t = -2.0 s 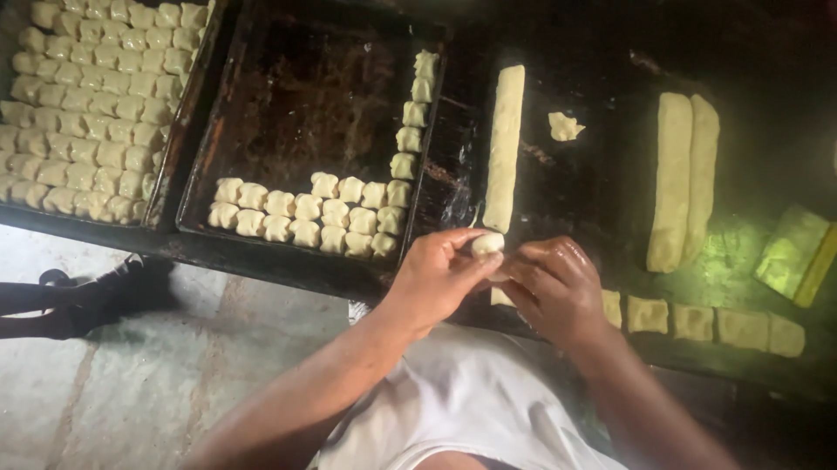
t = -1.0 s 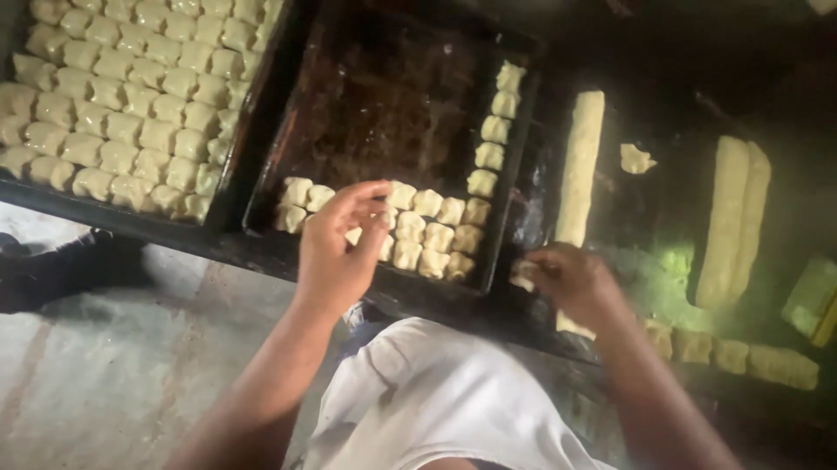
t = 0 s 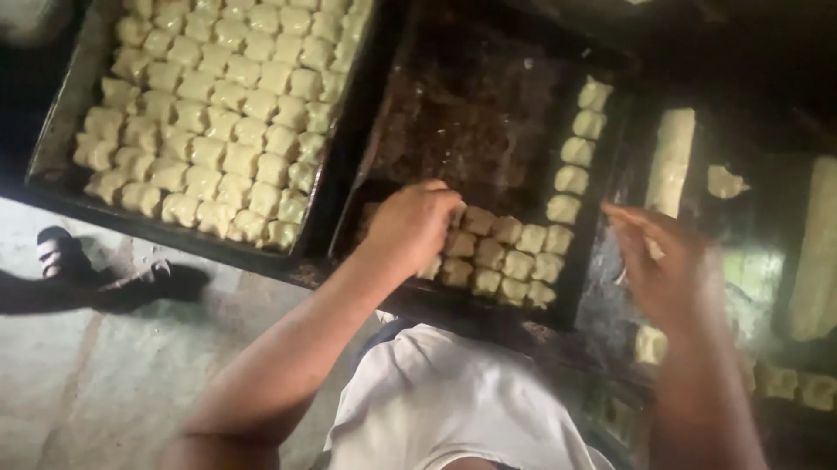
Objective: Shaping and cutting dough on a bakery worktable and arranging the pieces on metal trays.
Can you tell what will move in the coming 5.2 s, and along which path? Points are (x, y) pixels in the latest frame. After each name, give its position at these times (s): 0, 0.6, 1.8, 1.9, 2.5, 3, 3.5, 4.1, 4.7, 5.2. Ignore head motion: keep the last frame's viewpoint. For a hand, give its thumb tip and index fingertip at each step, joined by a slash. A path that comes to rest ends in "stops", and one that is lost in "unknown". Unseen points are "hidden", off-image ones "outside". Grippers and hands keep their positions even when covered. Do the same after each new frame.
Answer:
small dough piece: (454, 213) (439, 196) stops
small dough piece: (650, 345) (655, 345) (645, 326) (632, 326) (626, 321) (560, 302) (410, 187) (416, 195) (411, 186) (411, 186)
small dough piece: hidden hidden (739, 382) (739, 382) hidden hidden hidden hidden (673, 347) (678, 329)
left hand: (440, 218)/(451, 210) (595, 304)/(602, 266) (610, 328)/(597, 324) (598, 324)/(585, 320) (598, 314)/(608, 297) (547, 298)/(549, 291) (375, 218)/(373, 189) (402, 195)/(417, 190) (521, 241)/(536, 216) (676, 349)/(671, 333)
right hand: (619, 225)/(611, 205) (642, 354)/(649, 338) (744, 379)/(755, 364) (692, 315)/(690, 301) (617, 336)/(643, 328) (562, 292)/(567, 266) (417, 183)/(426, 175) (593, 249)/(587, 233) (682, 350)/(690, 343) (684, 329)/(679, 302)

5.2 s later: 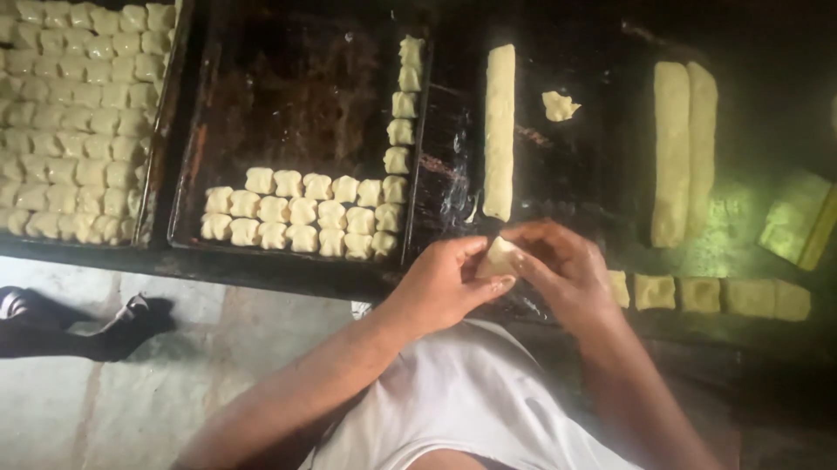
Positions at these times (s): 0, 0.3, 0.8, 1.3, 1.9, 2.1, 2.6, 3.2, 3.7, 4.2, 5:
small dough piece: (498, 258) (485, 260) (503, 261) (472, 253) (363, 245) (291, 183) (262, 182) (232, 180) stops
small dough piece: (617, 289) (617, 289) (617, 289) (617, 289) (617, 289) (617, 289) (617, 289) (617, 289) (527, 272) (510, 256) (484, 251)
left hand: (503, 279)/(505, 265) (483, 250)/(496, 252) (500, 282)/(486, 279) (471, 265)/(484, 241) (370, 255)/(373, 229) (245, 234)/(226, 193) (217, 206)/(214, 190) (310, 205)/(308, 192) (522, 282)/(529, 260) (500, 256)/(513, 249) (483, 267)/(498, 248)
right hand: (517, 259)/(510, 235) (496, 287)/(500, 261) (519, 265)/(511, 246) (483, 292)/(486, 266) (388, 250)/(371, 225) (297, 185)/(299, 171) (285, 144)/(282, 135) (661, 270)/(656, 248) (550, 292)/(552, 254) (506, 287)/(516, 269) (486, 294)/(500, 267)

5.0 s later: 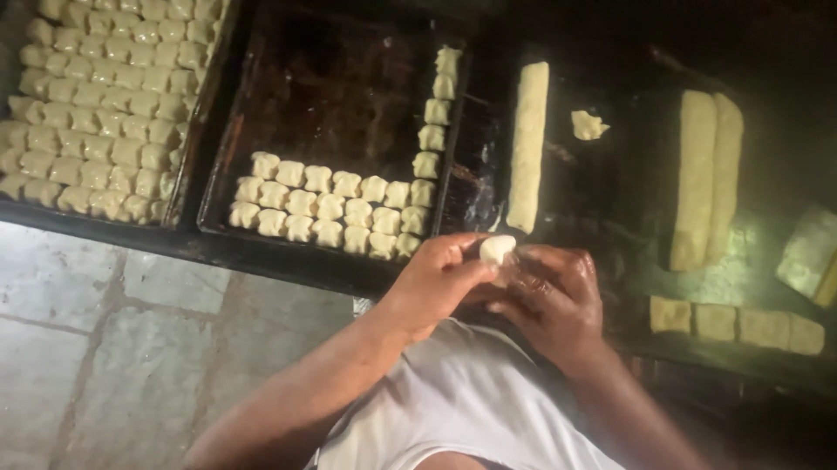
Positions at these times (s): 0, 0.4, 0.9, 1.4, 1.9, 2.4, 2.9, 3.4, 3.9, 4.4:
small dough piece: (497, 251) (433, 215) (467, 220) (450, 231) (381, 162) stops
small dough piece: (670, 315) (670, 315) (670, 315) (670, 315) (670, 315) (670, 315) (670, 315) (622, 318) (508, 251) (485, 220)
ragged dough scrap: (588, 125) (588, 125) (588, 125) (588, 125) (588, 125) (588, 125) (588, 125) (588, 125) (576, 110) hidden
left hand: (497, 266)/(511, 248) (439, 232)/(444, 209) (467, 239)/(482, 229) (445, 241)/(448, 216) (333, 188)/(327, 159) (383, 172)/(395, 159) (374, 159)/(387, 149) (553, 303)/(559, 262) (499, 256)/(502, 243) (484, 233)/(480, 220)
right hand: (498, 293)/(514, 266) (486, 256)/(491, 237) (482, 258)/(473, 241) (464, 225)/(452, 199) (397, 153)/(389, 147) (500, 218)/(494, 192) (708, 281)/(703, 272) (637, 321)/(638, 311) (580, 124)/(595, 108) (487, 273)/(482, 255)

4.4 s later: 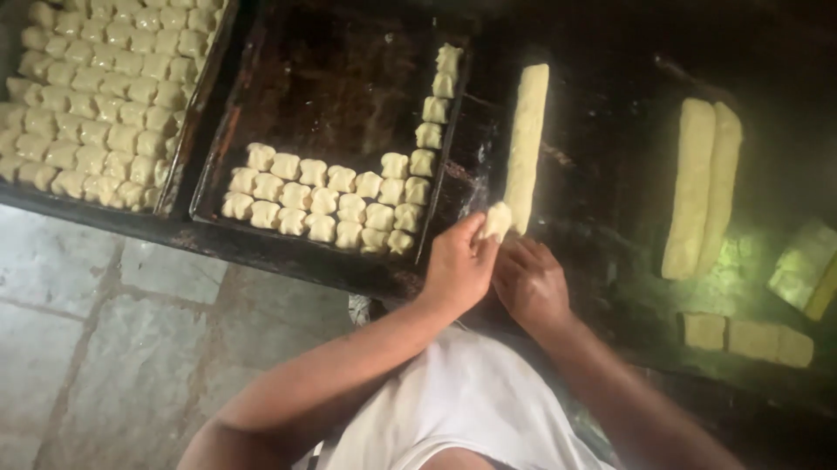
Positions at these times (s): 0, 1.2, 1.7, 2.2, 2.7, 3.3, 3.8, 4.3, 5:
small dough piece: (496, 221) (522, 266) (524, 257) (495, 249) (483, 249) (466, 192) (403, 137) (412, 146) (424, 139)
left hand: (493, 235)/(490, 222) (507, 253)/(522, 242) (520, 280)/(513, 246) (499, 249)/(507, 245) (474, 247)/(466, 206) (326, 200)/(328, 168) (348, 176)/(351, 145) (409, 143)/(413, 137) (434, 144)/(436, 114)
right hand: (493, 275)/(490, 257) (519, 291)/(525, 272) (543, 250)/(544, 241) (490, 278)/(506, 260) (489, 250)/(485, 224) (482, 205)/(479, 188) (423, 151)/(413, 119) (539, 241)/(541, 226) (755, 329)/(754, 317)

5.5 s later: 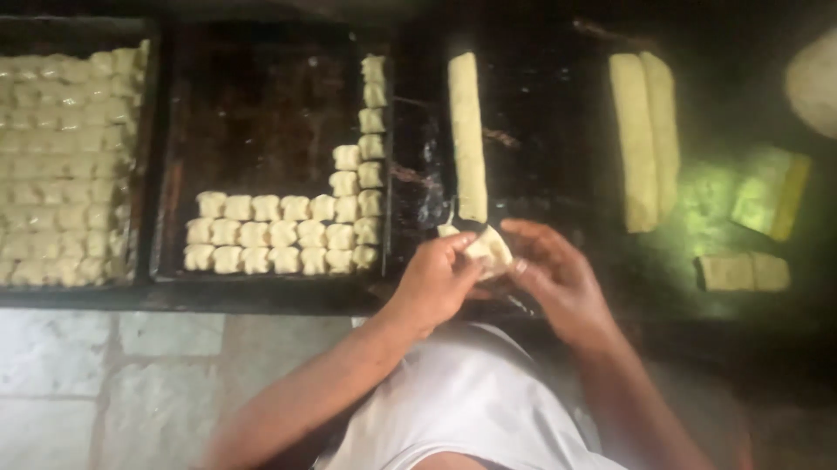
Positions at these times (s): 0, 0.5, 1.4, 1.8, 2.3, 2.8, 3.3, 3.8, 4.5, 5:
small dough piece: (488, 252) (439, 232) (454, 246) (464, 261) (455, 283) (404, 243) (436, 243) (418, 240) (315, 108) (333, 131)
left hand: (486, 261)/(491, 243) (438, 238)/(431, 219) (457, 251)/(465, 246) (445, 259)/(455, 243) (437, 278)/(424, 284) (392, 257)/(389, 259) (436, 271)/(437, 262) (417, 244)/(421, 227) (279, 210)/(262, 176) (329, 140)/(329, 127)
right hand: (514, 264)/(513, 233) (448, 276)/(441, 257) (471, 263)/(468, 244) (476, 263)/(474, 247) (500, 283)/(492, 272) (439, 217)/(431, 181) (439, 238)/(440, 226) (433, 267)/(429, 257) (331, 112)/(328, 103) (419, 187)/(409, 170)

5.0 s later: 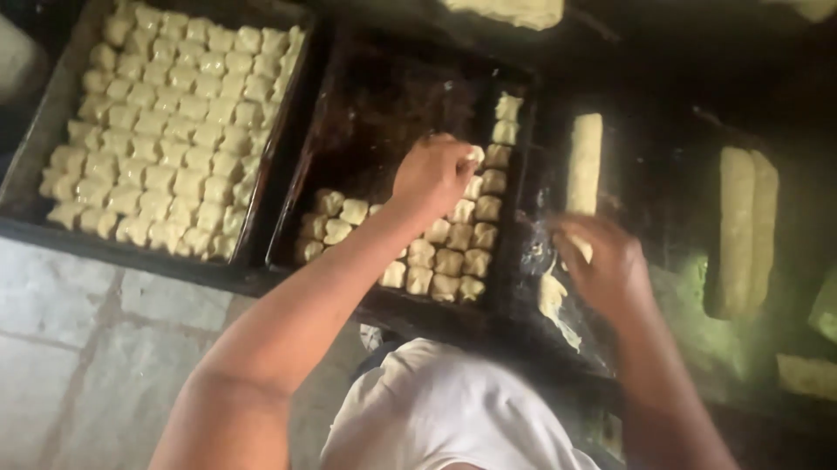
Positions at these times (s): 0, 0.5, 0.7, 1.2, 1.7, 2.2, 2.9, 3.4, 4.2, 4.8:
small dough piece: (803, 375) (803, 375) (803, 375) (812, 391) (660, 331) (648, 321) (620, 300) (619, 315) (493, 264) (481, 124)
left hand: (472, 163)/(474, 151) (472, 158)/(477, 150) (460, 156)/(466, 148) (548, 210)/(550, 186) (651, 343)/(663, 332) (627, 311)/(630, 304) (606, 306)/(592, 305) (602, 326)/(609, 305) (487, 269)/(481, 228) (457, 162)/(457, 152)
right hand: (564, 233)/(558, 215) (676, 342)/(672, 331) (721, 345)/(717, 340) (821, 400)/(836, 383) (656, 340)/(669, 322) (636, 322)/(638, 309) (694, 289)/(696, 267) (625, 314)/(645, 301) (511, 252)/(502, 235) (540, 133)/(530, 118)

